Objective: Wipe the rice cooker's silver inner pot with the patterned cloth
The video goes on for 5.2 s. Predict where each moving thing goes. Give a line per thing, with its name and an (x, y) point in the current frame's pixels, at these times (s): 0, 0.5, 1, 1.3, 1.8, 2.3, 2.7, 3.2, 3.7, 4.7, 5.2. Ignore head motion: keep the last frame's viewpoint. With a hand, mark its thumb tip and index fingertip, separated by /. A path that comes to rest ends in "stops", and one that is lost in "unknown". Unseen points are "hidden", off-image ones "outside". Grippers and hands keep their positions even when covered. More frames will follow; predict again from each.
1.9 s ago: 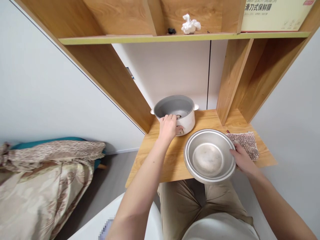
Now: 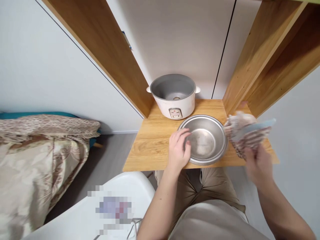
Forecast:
patterned cloth: (247, 133) (198, 158) (198, 159) (201, 159) (199, 159) stops
left hand: (188, 142)/(192, 136) (191, 143)/(192, 144) (190, 143)/(193, 144) (191, 149)/(192, 154) (194, 147)/(191, 153) stops
right hand: (245, 148)/(242, 142) (199, 169)/(200, 162) (200, 165)/(205, 167) (200, 164)/(207, 166) (200, 163)/(206, 165) stops

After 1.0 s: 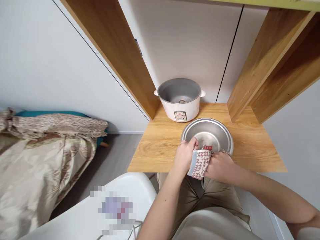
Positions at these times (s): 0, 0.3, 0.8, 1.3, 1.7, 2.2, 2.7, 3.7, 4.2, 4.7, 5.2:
left hand: (194, 146)/(197, 146) (196, 152)/(196, 157) stops
right hand: (204, 168)/(208, 171) (204, 168)/(211, 170) (203, 166)/(209, 169) (202, 166)/(210, 168) (202, 168)/(209, 168) (202, 168)/(209, 167) (203, 167)/(209, 167) (202, 167)/(209, 167) (202, 167)/(209, 166) (202, 167)/(209, 166) (205, 169)/(213, 164)

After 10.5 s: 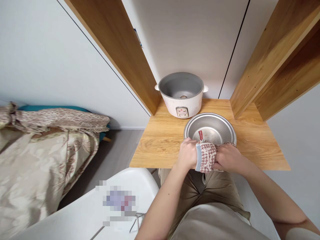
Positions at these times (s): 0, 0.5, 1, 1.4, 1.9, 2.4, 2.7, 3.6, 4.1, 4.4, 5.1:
patterned cloth: (207, 157) (207, 156) (206, 156) (206, 156) (206, 155) (206, 155) (210, 155) (207, 155) (200, 154) stops
left hand: (202, 148)/(198, 153) (202, 148)/(198, 153) (202, 148)/(198, 154) (202, 145)/(199, 153) (200, 146)/(198, 153) (200, 145)/(198, 153) (203, 148)/(199, 152) (202, 146)/(198, 153) (199, 143)/(193, 151) (197, 144)/(194, 150) (198, 142)/(194, 150)
right hand: (208, 164)/(215, 160) (207, 164)/(214, 159) (207, 164)/(214, 160) (207, 163)/(214, 159) (207, 163)/(214, 159) (205, 163)/(214, 159) (210, 163)/(217, 158) (207, 163)/(213, 159) (203, 161)/(209, 160) (201, 159)/(207, 161) (201, 162)/(209, 161)

